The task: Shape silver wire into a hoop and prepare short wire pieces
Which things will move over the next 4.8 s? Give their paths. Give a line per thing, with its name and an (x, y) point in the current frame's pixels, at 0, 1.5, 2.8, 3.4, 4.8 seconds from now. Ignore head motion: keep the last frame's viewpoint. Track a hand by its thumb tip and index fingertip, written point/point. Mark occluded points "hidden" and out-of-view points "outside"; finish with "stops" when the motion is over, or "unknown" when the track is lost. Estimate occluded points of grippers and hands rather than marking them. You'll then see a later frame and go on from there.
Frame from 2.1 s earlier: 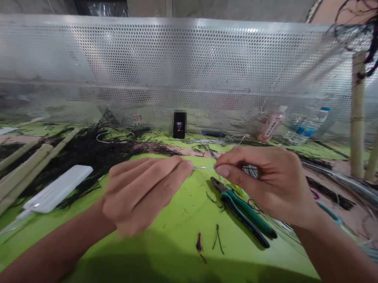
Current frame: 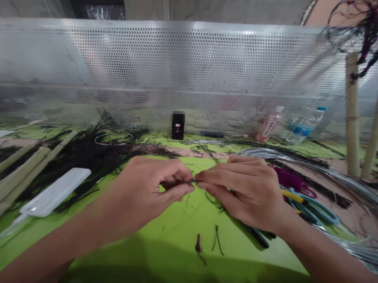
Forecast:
silver wire hoop: (196, 181) (200, 176) (197, 178) (201, 175) (195, 175)
short thin binding wire: (188, 197) (196, 197) (193, 175) (198, 181) (191, 173)
left hand: (190, 185)/(187, 186) (189, 178)/(196, 184) (198, 179)/(191, 146) (189, 178)/(201, 188) (182, 171)/(187, 176)
right hand: (197, 180)/(199, 185) (203, 174)/(201, 181) (202, 175)/(202, 183) stops

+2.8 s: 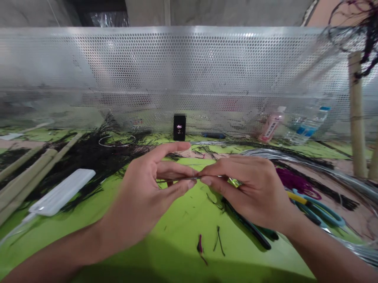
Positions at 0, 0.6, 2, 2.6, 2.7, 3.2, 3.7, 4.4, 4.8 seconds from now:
silver wire hoop: (198, 178) (202, 175) (196, 175) (195, 178) (195, 178) (196, 177) (193, 184) (197, 175) (199, 174)
short thin binding wire: (194, 175) (199, 180) (191, 173) (187, 164) (189, 166) (193, 187) (194, 175) (193, 162) (197, 173)
left hand: (199, 179)/(191, 147) (189, 178)/(201, 188) (183, 171)/(188, 176) (193, 180)/(190, 144) (189, 175)/(191, 152) (191, 177)/(197, 181) (187, 182)/(187, 186) (197, 180)/(197, 154) (194, 175)/(196, 170)
right hand: (202, 175)/(202, 182) (200, 174)/(200, 182) (200, 176)/(199, 184) (199, 177)/(197, 185) (201, 175)/(198, 185) (201, 177)/(201, 186) (200, 183)/(197, 193) (203, 174)/(201, 184) (205, 172)/(203, 184)

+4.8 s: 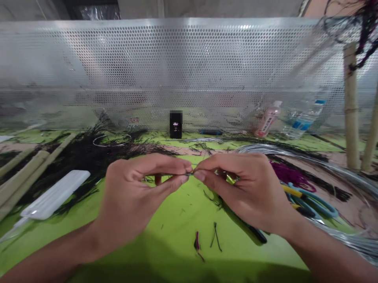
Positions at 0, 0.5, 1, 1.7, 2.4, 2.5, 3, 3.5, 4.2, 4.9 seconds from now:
silver wire hoop: (191, 173) (188, 178) (190, 179) (190, 180) (191, 179) (192, 177) (189, 181) (190, 182) (189, 178) (187, 175)
short thin binding wire: (190, 171) (183, 191) (192, 172) (188, 179) (188, 175) (190, 175) (187, 184) (185, 174) stops
left hand: (187, 174)/(188, 169) (185, 181)/(184, 179) (177, 177)/(180, 187) (182, 181)/(186, 185) (184, 178)/(191, 181) (191, 178)/(196, 178) (185, 182)/(186, 187) (180, 189)/(183, 199) (190, 180)/(189, 158) (181, 178)/(191, 163)
right hand: (198, 170)/(196, 183) (195, 176)/(192, 187) (196, 175)/(196, 190) (196, 178)/(196, 187) (198, 177)/(196, 186) (199, 175)/(197, 185) (195, 178)/(192, 187) (197, 183)/(193, 192) (197, 177)/(195, 188) (198, 175)/(196, 186)

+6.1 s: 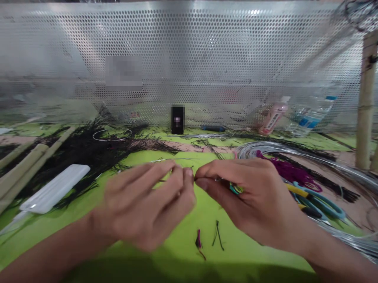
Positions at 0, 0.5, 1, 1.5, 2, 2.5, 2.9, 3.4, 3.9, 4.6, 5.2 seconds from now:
silver wire hoop: (195, 178) (190, 177) (190, 178) (193, 174) (191, 185) (194, 178) (195, 182) (195, 171) (191, 176) (189, 178) (195, 173)
short thin binding wire: (193, 171) (186, 177) (188, 174) (191, 174) (190, 184) (191, 179) (193, 182) (192, 171) (189, 176) (187, 177) (187, 174)
left hand: (181, 178)/(184, 189) (186, 179)/(183, 184) (189, 178)/(190, 186) (187, 175)/(192, 180) (194, 190)/(197, 197) (188, 181)/(187, 187) (192, 184)/(176, 203) (188, 175)/(181, 190) (186, 179)/(178, 197) (185, 178)/(181, 196) (183, 182)/(189, 174)
right hand: (201, 177)/(199, 192) (198, 176)/(196, 188) (198, 177)/(194, 188) (201, 171)/(199, 184) (200, 182)/(200, 194) (196, 178)/(195, 187) (196, 176)/(200, 193) (200, 170)/(198, 172) (200, 183)/(189, 181) (203, 181)/(193, 183) (201, 174)/(200, 175)

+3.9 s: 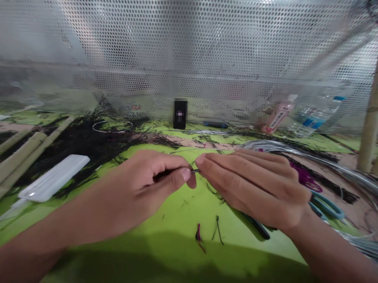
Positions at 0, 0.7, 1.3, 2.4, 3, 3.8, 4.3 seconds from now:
silver wire hoop: (197, 170) (195, 172) (201, 166) (208, 166) (223, 145) (223, 151) (197, 170)
short thin binding wire: (194, 170) (193, 171) (193, 167) (201, 167) (192, 157) (199, 164) (199, 178)
left hand: (191, 172)/(182, 191) (191, 171)/(185, 189) (189, 175)/(195, 167) (193, 170)/(196, 170) (189, 160)/(174, 185) (198, 167)/(193, 185) (188, 170)/(190, 185)
right hand: (206, 177)/(195, 174) (209, 175)/(198, 177) (207, 168)/(206, 169) (214, 167)/(210, 171) (205, 181)/(203, 182) (197, 160)/(207, 182) (203, 169)/(201, 173)

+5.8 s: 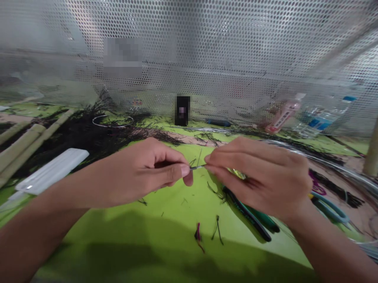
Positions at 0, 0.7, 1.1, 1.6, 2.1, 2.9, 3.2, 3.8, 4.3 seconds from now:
silver wire hoop: (201, 167) (194, 171) (194, 177) (193, 178) (194, 175) (202, 177) (202, 175) (211, 164) (196, 171)
short thin binding wire: (199, 159) (193, 172) (194, 176) (192, 178) (195, 178) (199, 178) (200, 175) (202, 165) (198, 160)
left hand: (195, 172)/(172, 189) (192, 176)/(168, 190) (193, 179)/(178, 196) (194, 173)/(182, 199) (194, 177)/(182, 197) (198, 177)/(180, 201) (196, 174)/(190, 194) (192, 165)/(188, 180) (187, 173)/(178, 187)
right hand: (209, 162)/(207, 169) (200, 180)/(196, 176) (200, 174)/(197, 182) (202, 178)/(196, 183) unknown

